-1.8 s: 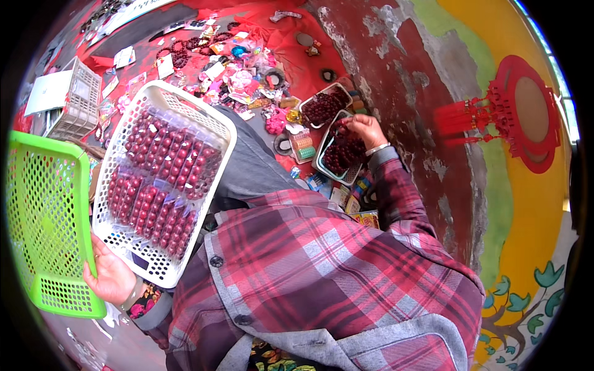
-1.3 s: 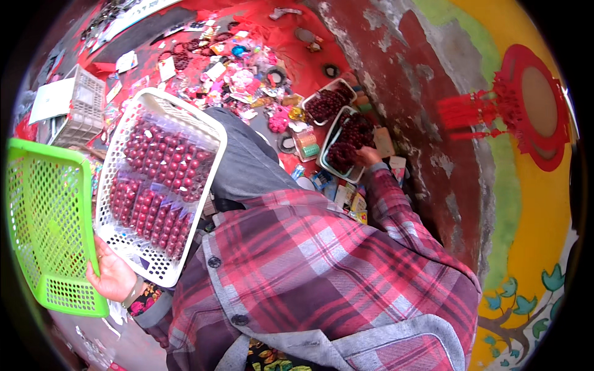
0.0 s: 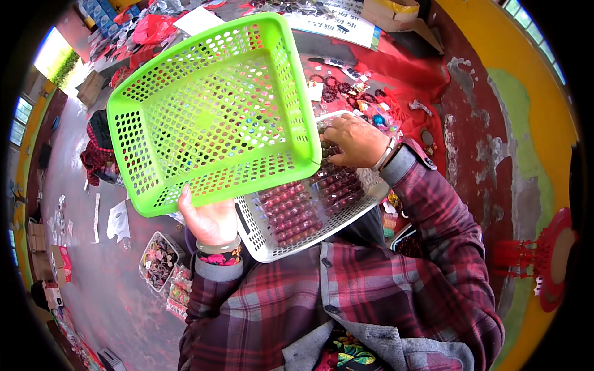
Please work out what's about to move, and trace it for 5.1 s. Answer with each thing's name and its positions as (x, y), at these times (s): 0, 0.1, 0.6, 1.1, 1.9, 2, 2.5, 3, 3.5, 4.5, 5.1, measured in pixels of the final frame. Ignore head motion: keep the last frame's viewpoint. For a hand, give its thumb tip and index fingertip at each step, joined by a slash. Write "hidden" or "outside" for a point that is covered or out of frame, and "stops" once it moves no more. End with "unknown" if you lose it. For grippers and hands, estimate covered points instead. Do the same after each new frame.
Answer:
green plastic basket: (210, 117) (213, 119) (226, 113) (287, 94) (251, 116) (239, 117) (258, 119) (254, 126) (239, 127) (232, 131) (232, 131)
bunch of bagged red bead bracelets: hidden hidden (333, 178) (335, 175) (339, 170) (343, 170) (340, 95) (324, 110) (295, 105) stops
bagged red bead bracelet: hidden hidden hidden hidden hidden hidden hidden hidden (336, 162) (332, 167) (364, 139)
left hand: (183, 188)/(193, 163) (183, 188)/(193, 162) (176, 167)/(194, 146) (209, 97)/(229, 87) (168, 115)/(193, 107) (160, 119)/(184, 109) (186, 123)/(204, 107) (192, 131)/(206, 114) (163, 140)/(177, 125) (162, 150)/(175, 134) (164, 151)/(177, 134)
right hand: (334, 156)/(327, 137) (335, 159)/(332, 140) (346, 197)/(343, 173) (337, 181)/(330, 170) (359, 178)/(348, 156) (362, 179)/(352, 155) (359, 110)/(358, 87) (345, 117)/(343, 86) (362, 173)/(353, 159) (350, 173)/(347, 162) (385, 122)/(383, 113)

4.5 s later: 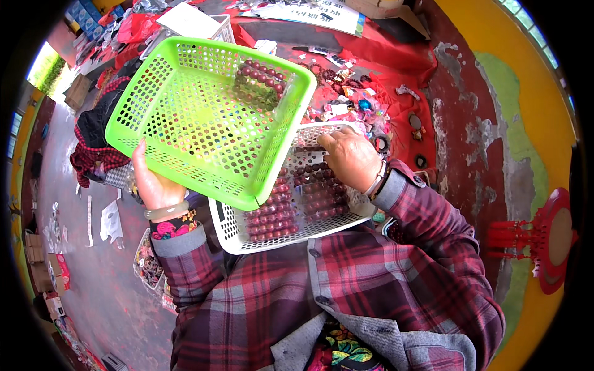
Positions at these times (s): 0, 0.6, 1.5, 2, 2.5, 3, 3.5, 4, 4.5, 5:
bagged red bead bracelet: (311, 148) (332, 108) (267, 92) (257, 94) stops
bunch of bagged red bead bracelets: (316, 174) (316, 174) (316, 174) (316, 174) (308, 173) (342, 147) (252, 111) (253, 114) (248, 113) (248, 113)
left hand: (142, 142)/(155, 126) (144, 143)/(156, 125) (156, 140)/(169, 121) (145, 143)/(155, 127) (146, 145)/(157, 128) (146, 147)/(156, 128) (154, 143)/(167, 125) (155, 145)/(167, 127) (151, 145)/(161, 128) (149, 147)/(160, 129)
right hand: (332, 154)/(327, 144) (357, 94)/(355, 86) (288, 92)/(296, 79) (335, 165)/(327, 151) (326, 174)/(324, 163) (379, 147)/(363, 126) (272, 110)/(281, 94) (278, 110)/(271, 82) (342, 173)/(338, 169) (334, 187)/(329, 171)

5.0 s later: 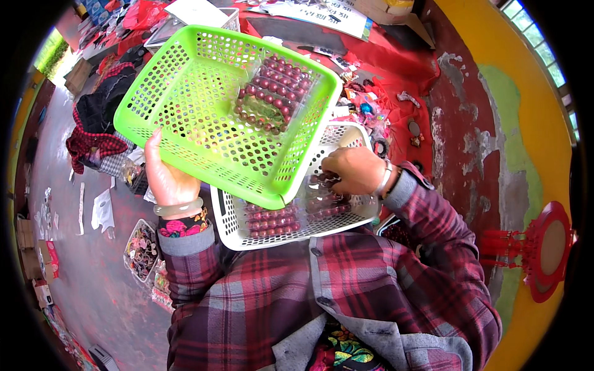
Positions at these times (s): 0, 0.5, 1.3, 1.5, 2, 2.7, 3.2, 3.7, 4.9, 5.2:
green plastic basket: (226, 111) (221, 112) (222, 116) (227, 114) (224, 114) (224, 112) (224, 114) (226, 115) (192, 121) (185, 126)
bunch of bagged red bead bracelets: (324, 182) (334, 124) (258, 131) (252, 130) stops
bunch of bagged red bead bracelets: (329, 210) (329, 210) (329, 210) (329, 210) (321, 199) (357, 189) (238, 144) (239, 157) (225, 165) (225, 165)
left hand: (155, 131)/(167, 114) (159, 131)/(172, 114) (160, 132)/(174, 114) (156, 133)/(167, 115) (152, 135)/(162, 118) (156, 133)/(169, 114) (162, 134)/(176, 114) (161, 136)/(172, 116) (126, 159)/(133, 142) (121, 168)/(129, 151)
right hand: (338, 186)/(333, 170) (365, 142)/(349, 103) (304, 124)/(303, 103) (353, 175)/(347, 168) (335, 211)/(316, 181) (379, 197)/(355, 162) (260, 156)/(260, 127) (270, 154)/(258, 132) (303, 150)/(300, 134) (308, 145)/(304, 132)

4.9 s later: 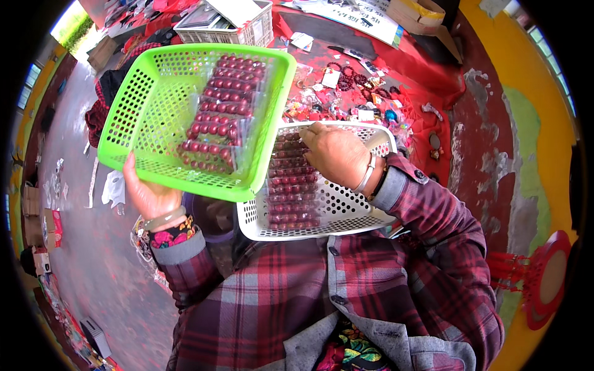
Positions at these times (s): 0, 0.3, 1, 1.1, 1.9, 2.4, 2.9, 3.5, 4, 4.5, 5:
green plastic basket: (197, 119) (190, 123) (217, 134) (218, 136) (221, 133) (221, 133) (226, 135) (230, 138) (202, 139) (201, 139) (214, 137)
bunch of bagged red bead bracelets: (290, 142) (290, 138) hidden hidden (383, 65) (195, 54) (226, 74) (200, 84) stops
bunch of bagged red bead bracelets: (291, 166) (291, 166) (291, 166) (291, 166) (291, 166) (291, 166) (291, 166) (291, 166) (291, 166) (291, 156) (317, 153)
left hand: (129, 153)/(138, 136) (125, 161)/(134, 144) (137, 161)/(150, 141) (139, 161)/(153, 142) (145, 157)/(160, 138) (152, 154)/(165, 135) (156, 153)/(169, 135) (155, 156)/(169, 138) (129, 166)/(143, 147) (131, 167)/(143, 148) (140, 163)/(151, 143)
right hand: (307, 159)/(306, 141) (314, 153)/(311, 139) (308, 158)/(294, 146) (307, 158)/(292, 147) (434, 90)/(409, 68) (215, 61)/(231, 47) (249, 71)/(258, 56) (255, 61)/(262, 55) (340, 167)/(319, 152) (309, 160)/(303, 146) (296, 169)/(290, 153)

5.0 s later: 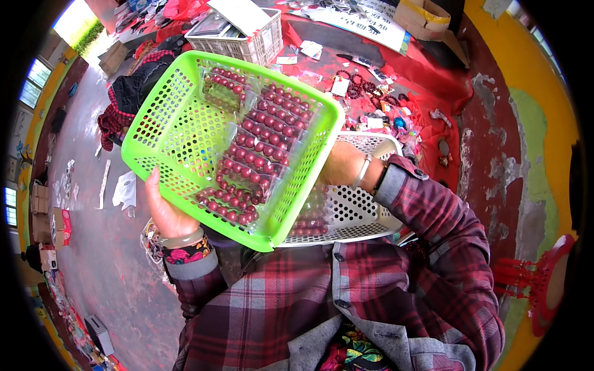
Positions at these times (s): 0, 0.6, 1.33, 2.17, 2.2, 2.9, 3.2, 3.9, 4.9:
green plastic basket: (232, 145) (238, 143) (232, 150) (241, 149) (241, 148) (251, 153) (251, 153) (228, 141) (215, 146)
bunch of bagged red bead bracelets: (340, 163) (403, 158) (229, 110) (229, 111) (228, 110) (246, 98) (242, 98) (201, 108) (201, 108)
left hand: (155, 169)/(167, 150) (162, 165)/(177, 142) (174, 162)/(190, 141) (182, 160)/(198, 137) (182, 160)/(198, 138) (185, 161)/(201, 141) (185, 160)/(202, 137) (149, 160)/(162, 139) (142, 172)/(152, 149)
right hand: (314, 179)/(308, 163) (428, 172)/(412, 135) (234, 104)/(245, 74) (241, 144)/(217, 115) (239, 146)/(216, 118) (255, 134)/(252, 129) (248, 130)/(236, 129) (399, 133)/(387, 136) (307, 206)/(294, 167)

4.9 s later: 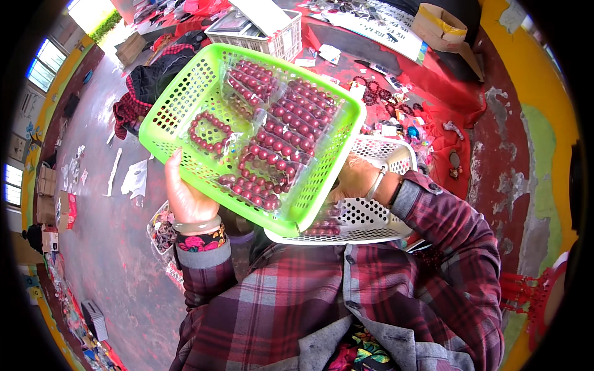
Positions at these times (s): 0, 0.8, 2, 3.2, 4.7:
green plastic basket: (252, 134) (270, 136) (283, 149) (296, 149) (298, 154)
bunch of bagged red bead bracelets: hidden (380, 197) (268, 104) (294, 99) (280, 110)
left hand: (176, 151)/(187, 131) (193, 147)/(206, 128) (228, 147)/(244, 129) (242, 152)/(258, 133) (248, 154)/(265, 134)
right hand: (330, 201)/(319, 163) (398, 207)/(393, 184) (275, 124)/(273, 98) (268, 151)/(272, 138) (292, 130)/(264, 84)

